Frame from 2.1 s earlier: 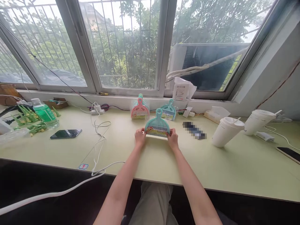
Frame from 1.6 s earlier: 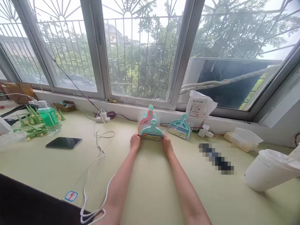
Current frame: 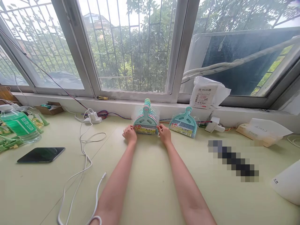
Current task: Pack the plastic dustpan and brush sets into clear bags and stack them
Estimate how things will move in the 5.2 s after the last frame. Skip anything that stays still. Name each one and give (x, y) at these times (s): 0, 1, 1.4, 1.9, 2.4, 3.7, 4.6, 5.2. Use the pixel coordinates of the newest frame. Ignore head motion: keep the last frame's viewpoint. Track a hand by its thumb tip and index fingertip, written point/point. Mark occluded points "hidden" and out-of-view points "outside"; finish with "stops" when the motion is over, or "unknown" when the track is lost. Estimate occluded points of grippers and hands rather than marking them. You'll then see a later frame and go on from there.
teal plastic dustpan: (184, 123) (184, 123) (180, 122) (183, 137) (176, 155) (172, 153) (176, 158) (169, 169)
small teal hand brush: (183, 124) (183, 124) (180, 124) (182, 137) (175, 155) (172, 152) (175, 158) (170, 168)
colorful label card: (181, 130) (181, 130) (175, 128) (178, 141) (173, 163) (181, 163) (187, 169) (186, 180)
clear plastic bag: (184, 123) (184, 123) (181, 122) (183, 135) (176, 153) (172, 159) (179, 172) (170, 190)
left hand: (133, 126)/(134, 128) (132, 124)/(130, 124) (129, 125)/(127, 123) (130, 137)/(129, 132) (154, 152)/(153, 149) (169, 164)/(163, 150) unknown
right hand: (157, 125)/(158, 130) (186, 128)/(191, 125) (185, 130)/(193, 129) (191, 144)/(198, 141) (191, 167)/(194, 156) (185, 160)/(180, 165) (187, 158)/(187, 156) (182, 165)/(180, 160)

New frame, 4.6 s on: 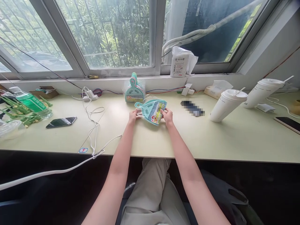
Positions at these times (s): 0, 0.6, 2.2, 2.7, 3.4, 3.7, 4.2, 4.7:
teal plastic dustpan: (153, 111) (149, 117) (153, 114) (157, 118) (150, 117) (147, 117) (145, 120) (162, 121)
small teal hand brush: (153, 111) (150, 117) (153, 114) (156, 117) (171, 119) (172, 118) (171, 121) (163, 119)
colorful label card: (158, 114) (156, 117) (197, 116) stops
clear plastic bag: (150, 110) (144, 117) (114, 111) stops
right hand: (160, 109)/(161, 109) (156, 113)/(156, 112) (179, 107)/(168, 109) (161, 109)/(159, 112) (175, 112)/(173, 112) (168, 113)/(168, 112) (167, 119)/(165, 114) (161, 115)/(160, 111)

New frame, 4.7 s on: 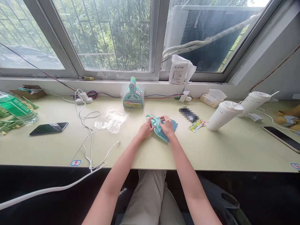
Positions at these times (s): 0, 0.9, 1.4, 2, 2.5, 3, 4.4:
teal plastic dustpan: (162, 129) (162, 131) (162, 129) (159, 126) (147, 117) (144, 117) (148, 120)
small teal hand brush: (164, 127) (163, 131) (163, 129) (159, 127) (147, 117) (144, 117) (148, 120)
colorful label card: (197, 126) (197, 126) (197, 126) (197, 126) (168, 116) (165, 119) (163, 116)
left hand: (153, 126)/(153, 118) (146, 124)/(149, 125) (146, 125)/(148, 126) (156, 123)/(154, 117) (143, 118)/(141, 114) (140, 117)/(138, 114) (143, 119)/(140, 115)
right hand: (161, 123)/(160, 119) (157, 126)/(155, 123) (157, 126)/(155, 124) (165, 118)/(163, 114) (166, 123)/(164, 119) (170, 122)/(167, 119) (165, 116)/(165, 111)

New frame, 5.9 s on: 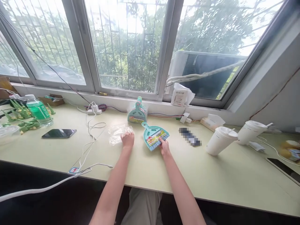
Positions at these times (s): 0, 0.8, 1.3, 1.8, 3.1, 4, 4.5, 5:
teal plastic dustpan: (155, 136) (150, 137) (147, 141) (153, 149) (153, 132) (162, 133) (161, 136) (163, 134)
small teal hand brush: (155, 136) (150, 137) (147, 141) (153, 149) (153, 132) (161, 134) (161, 137) (163, 135)
colorful label card: (156, 137) (152, 139) (148, 145) (155, 156) (154, 137) (165, 139) stops
clear plastic bag: (120, 133) (126, 133) (129, 129) (136, 145) (146, 126) (159, 130) (154, 132) (159, 131)
left hand: (131, 134)/(132, 136) (128, 135)/(133, 130) (131, 135)/(137, 129) (138, 147)/(142, 137) unknown
right hand: (158, 137)/(159, 137) (154, 136)/(154, 136) (153, 140)/(152, 139) (157, 149)/(158, 148) (157, 135)/(158, 134) (164, 136)/(163, 137) (164, 140)/(166, 140) (165, 138)/(167, 138)

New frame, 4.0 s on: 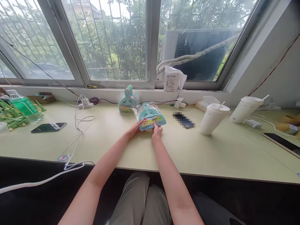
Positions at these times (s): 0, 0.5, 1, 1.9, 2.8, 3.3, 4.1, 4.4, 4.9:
colorful label card: (152, 121) (151, 123) (152, 121) (155, 120) (148, 128) (150, 127) (154, 120) (157, 121) (154, 123)
clear plastic bag: (145, 112) (145, 114) (148, 113) (150, 113) (143, 118) (144, 118) (148, 115) (153, 114) (151, 116)
left hand: (145, 120)/(147, 120) (140, 120)/(149, 125) (141, 118)/(144, 116) (147, 123)/(139, 115) (144, 126)/(148, 123) (143, 126)/(147, 126) (147, 127)/(154, 121) (146, 124)/(149, 116) (147, 118)/(148, 117)
right hand: (153, 120)/(154, 121) (153, 123)/(156, 123) (154, 121)/(156, 121) (156, 121)/(158, 121) (149, 125)/(151, 125) (150, 125)/(151, 125) (153, 122)/(155, 122) (159, 120)/(161, 120) (158, 121)/(158, 120)

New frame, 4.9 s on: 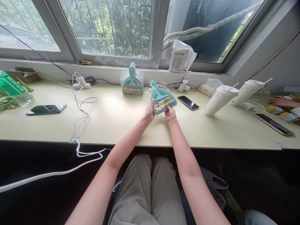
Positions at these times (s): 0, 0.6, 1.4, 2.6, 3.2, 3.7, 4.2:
teal plastic dustpan: (163, 100) (160, 97) (163, 94) (159, 98) (150, 100) (153, 99) (157, 99)
small teal hand brush: (163, 101) (160, 97) (163, 95) (159, 98) (150, 101) (153, 100) (157, 100)
colorful label card: (164, 104) (161, 100) (164, 99) (159, 103) (150, 105) (154, 105) (157, 106)
clear plastic bag: (161, 97) (158, 95) (162, 93) (157, 97) (148, 100) (152, 99) (156, 98)
left hand: (159, 99)/(158, 98) (157, 103)/(157, 100) (156, 101)/(157, 97) (152, 104)/(152, 100) unknown
right hand: (167, 103)/(167, 102) (165, 100)/(165, 100) (166, 101)/(167, 98) (166, 103)/(163, 102) (162, 105)/(158, 103) (163, 102)/(161, 101) (167, 102)/(166, 101)

